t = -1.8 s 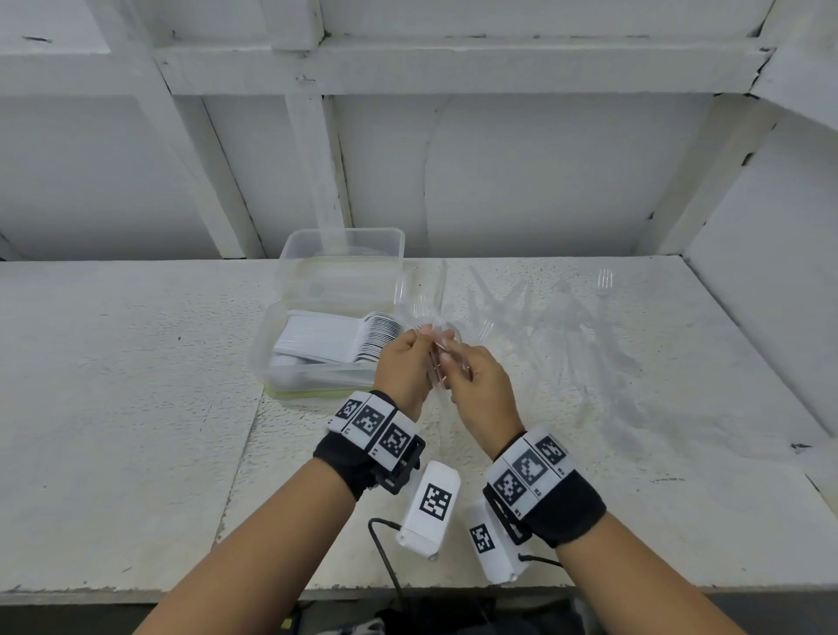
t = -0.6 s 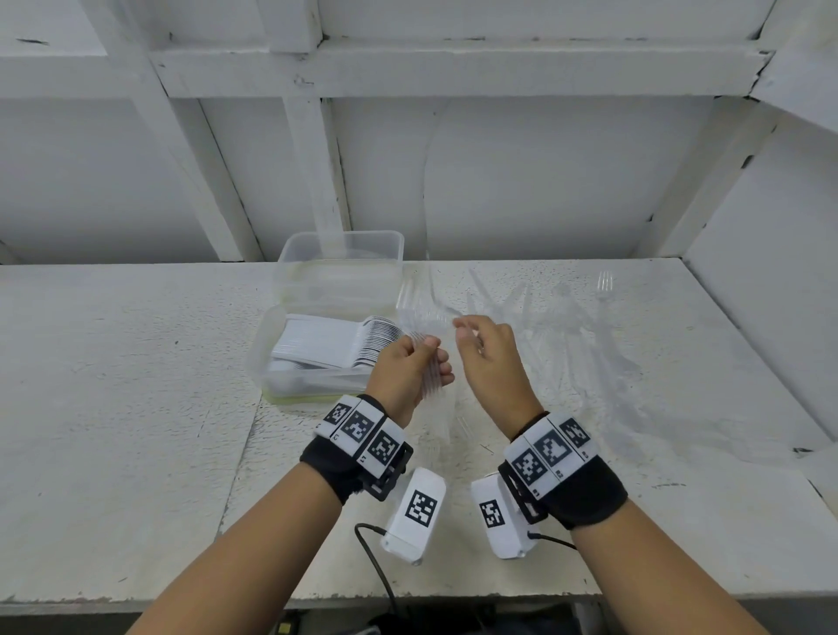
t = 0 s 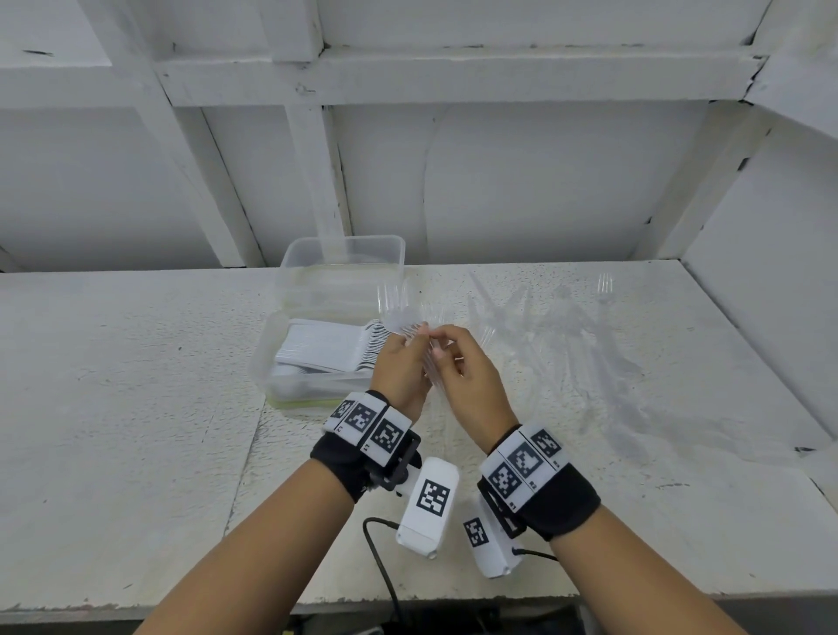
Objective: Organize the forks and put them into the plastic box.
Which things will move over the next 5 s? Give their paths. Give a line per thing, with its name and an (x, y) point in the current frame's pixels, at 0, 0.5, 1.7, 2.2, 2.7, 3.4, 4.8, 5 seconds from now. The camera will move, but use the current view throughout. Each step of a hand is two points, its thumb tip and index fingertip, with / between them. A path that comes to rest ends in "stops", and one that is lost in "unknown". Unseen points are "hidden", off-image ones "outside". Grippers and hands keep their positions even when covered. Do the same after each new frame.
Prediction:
bunch of clear plastic forks: (414, 333) (410, 326) (417, 349) (424, 339) (421, 330) (355, 227) (325, 286) (338, 287)
left hand: (429, 332)/(436, 331) (425, 322)/(434, 322) (405, 277)/(411, 303) (402, 283)/(417, 292) (404, 271)/(411, 297) (277, 243)/(267, 258) (284, 285)/(278, 273) (283, 276)/(277, 272)
right hand: (434, 346)/(423, 333) (423, 350)/(421, 323) (421, 375)/(418, 340) (439, 355)/(434, 334) (430, 344)/(432, 315) (376, 223)/(373, 219) (342, 280)/(344, 282) (346, 275)/(354, 280)

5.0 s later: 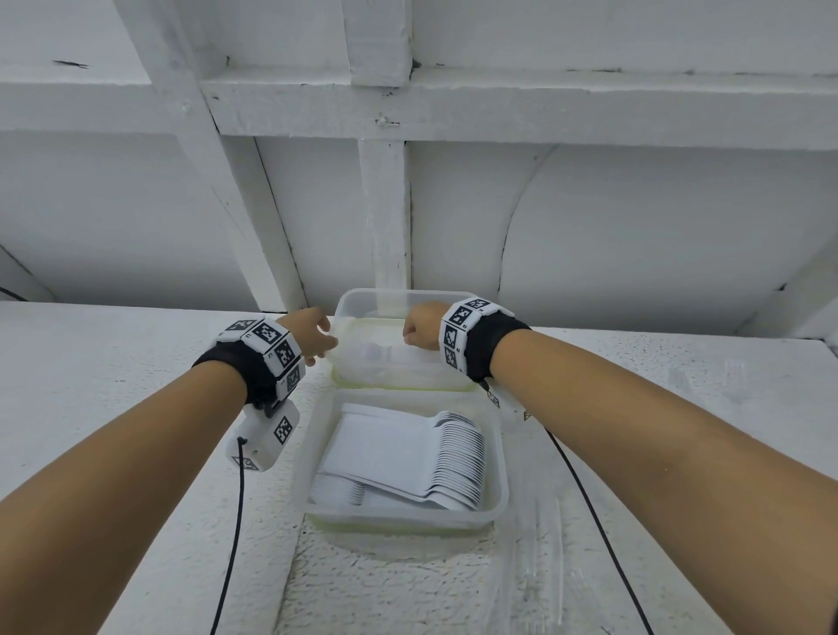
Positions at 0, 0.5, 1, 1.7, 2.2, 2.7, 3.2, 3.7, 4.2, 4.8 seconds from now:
handful of clear plastic forks: hidden hidden hidden hidden hidden hidden hidden hidden (615, 430) (709, 413)
left hand: (334, 339)/(325, 330) (513, 350)/(504, 350) (558, 537)/(544, 510) (597, 517)/(619, 536) (526, 614)/(537, 565) (587, 463)/(589, 485) (570, 472)/(577, 488) (569, 496)/(562, 510) (537, 501)/(553, 527) (593, 503)/(569, 526)
right hand: (406, 338)/(414, 341) (525, 373)/(506, 366) (669, 554)/(644, 534) (652, 508)/(632, 507) (591, 472)/(610, 492) (693, 494)/(688, 506) (691, 494)/(680, 499) (672, 480)/(665, 485) (616, 482)/(588, 455) (709, 442)/(703, 459)

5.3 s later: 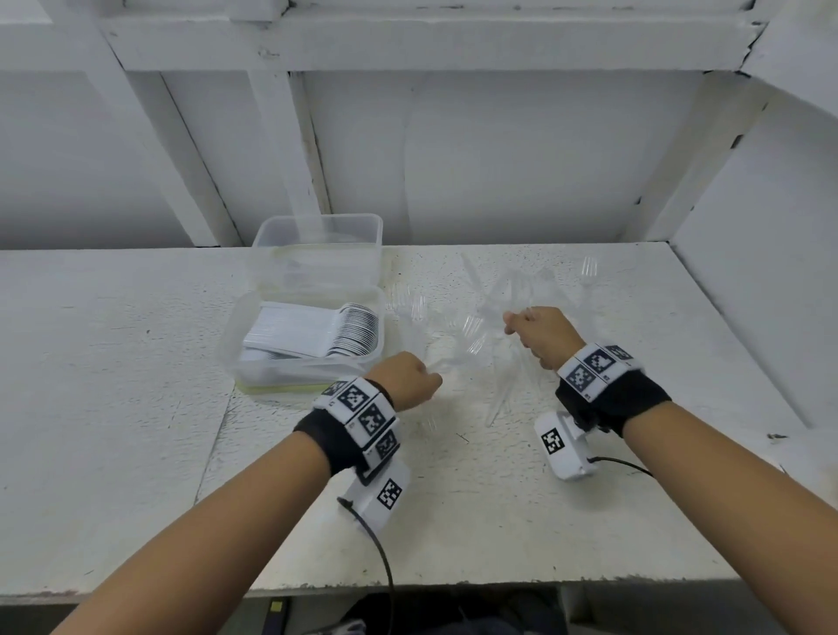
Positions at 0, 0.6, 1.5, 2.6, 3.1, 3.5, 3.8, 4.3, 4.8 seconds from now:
bunch of clear plastic forks: (427, 356) (397, 348) (417, 332) (419, 329) (423, 334) (423, 333) (412, 320) (414, 333) (420, 346)
handful of clear plastic forks: (513, 312) (483, 307) (492, 290) (469, 283) (476, 278) (459, 282) (475, 270) hidden hidden
left hand: (434, 376)/(424, 396) (395, 369)/(405, 383) (438, 333)/(450, 352) (431, 320)/(445, 327) (434, 317)/(458, 326) (434, 320)/(454, 327) (428, 322)/(443, 323) (424, 318)/(432, 319) (428, 326)/(436, 336)
right hand: (505, 314)/(508, 333) (469, 336)/(469, 342) (461, 287)/(459, 320) (448, 304)/(442, 315) (441, 308)/(439, 312) (440, 314)/(434, 324) (472, 295)/(464, 304) (435, 335)/(432, 330) (432, 336)/(433, 352)

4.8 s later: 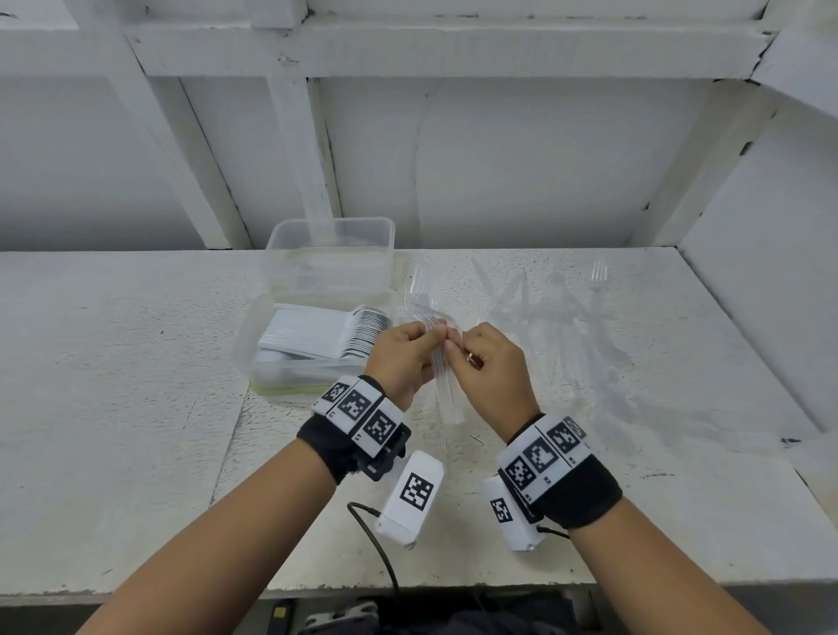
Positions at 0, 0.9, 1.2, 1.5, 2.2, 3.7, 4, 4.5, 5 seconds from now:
bunch of clear plastic forks: (439, 347) (436, 347) (418, 296) (388, 255) (324, 244) hidden (333, 268) stops
left hand: (445, 328)/(453, 337) (445, 333)/(443, 345) (433, 305)/(436, 301) (418, 265)/(431, 276) (271, 254)/(258, 251) (347, 222)/(353, 223) (441, 366)/(443, 363) (456, 389)/(461, 368) (426, 408)/(421, 392)
right hand: (448, 338)/(449, 354) (453, 328)/(440, 311) (417, 339)/(438, 310) (426, 294)/(421, 265) (352, 245)/(349, 239) (392, 235)/(387, 242) (479, 351)/(468, 351) (499, 381)/(484, 380) (510, 366)/(502, 372)

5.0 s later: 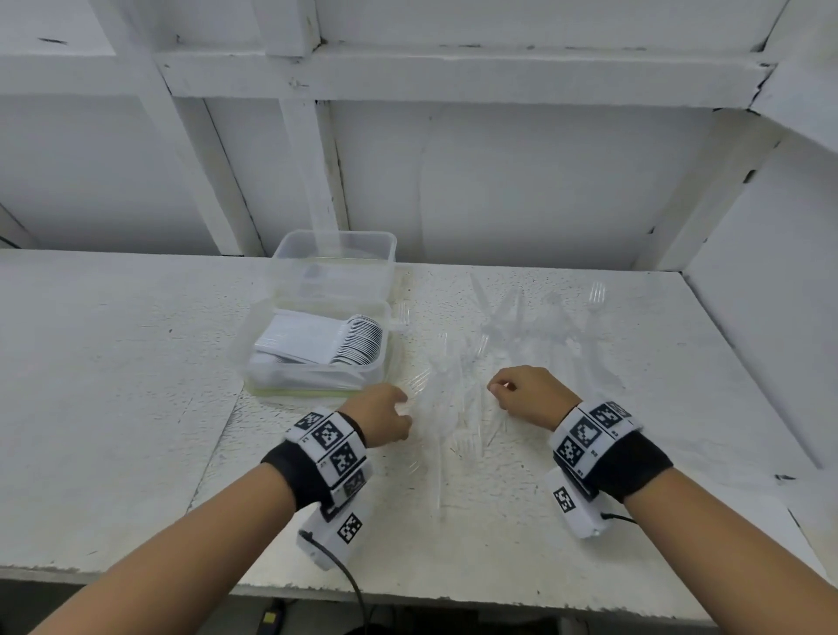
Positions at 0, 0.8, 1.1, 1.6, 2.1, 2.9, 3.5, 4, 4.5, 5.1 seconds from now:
bunch of clear plastic forks: (445, 386) (445, 386) (445, 386) (445, 386) (402, 388) (413, 376) (345, 355) (403, 344) (404, 375) (404, 381)
handful of clear plastic forks: hidden hidden hidden hidden (475, 383) (489, 378) (457, 381) (472, 318) (488, 307) (480, 301)
left hand: (408, 418)/(406, 402) (386, 412)/(386, 422) (377, 417)/(389, 412) (457, 434)/(420, 438) (392, 395)/(388, 414) (410, 396)/(403, 402) (371, 381)/(372, 388) (419, 352)/(427, 376) (411, 356)/(426, 379) (422, 370)/(439, 376)
right hand: (493, 382)/(487, 388) (459, 420)/(421, 417) (474, 404)/(471, 389) (518, 366)/(509, 378) (461, 401)/(486, 407) (502, 386)/(506, 412) (458, 414)/(452, 405) (451, 329)/(449, 339) (459, 321)/(456, 328) (455, 314)/(452, 323)

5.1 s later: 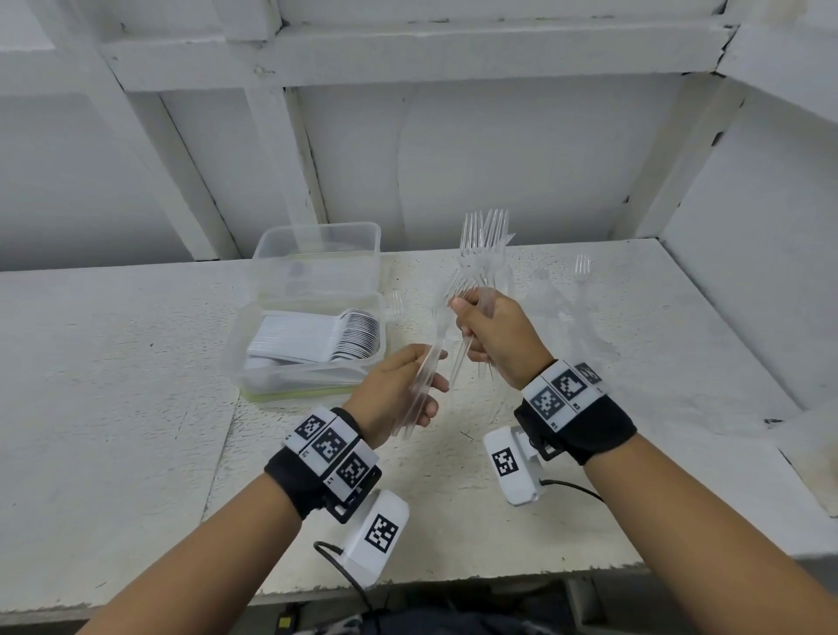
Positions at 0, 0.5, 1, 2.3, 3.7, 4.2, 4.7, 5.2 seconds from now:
bunch of clear plastic forks: (428, 367) (423, 359) (425, 324) (407, 317) (418, 331) (414, 323) (403, 317) (385, 317)
handful of clear plastic forks: (479, 281) (460, 287) (443, 291) hidden hidden hidden hidden hidden
left hand: (428, 356)/(446, 360) (426, 348)/(440, 361) (428, 333)/(436, 343) (431, 334)/(444, 331) (430, 339)/(443, 338) (431, 335)/(444, 338) (429, 330)/(435, 347) (379, 263)/(390, 285)
right hand: (455, 297)/(454, 306) (443, 302)/(446, 294) (430, 313)/(427, 302) (440, 328)/(424, 319) (430, 339)/(432, 307) (430, 329)/(424, 303) (420, 333)/(412, 297) (407, 334)/(391, 292)

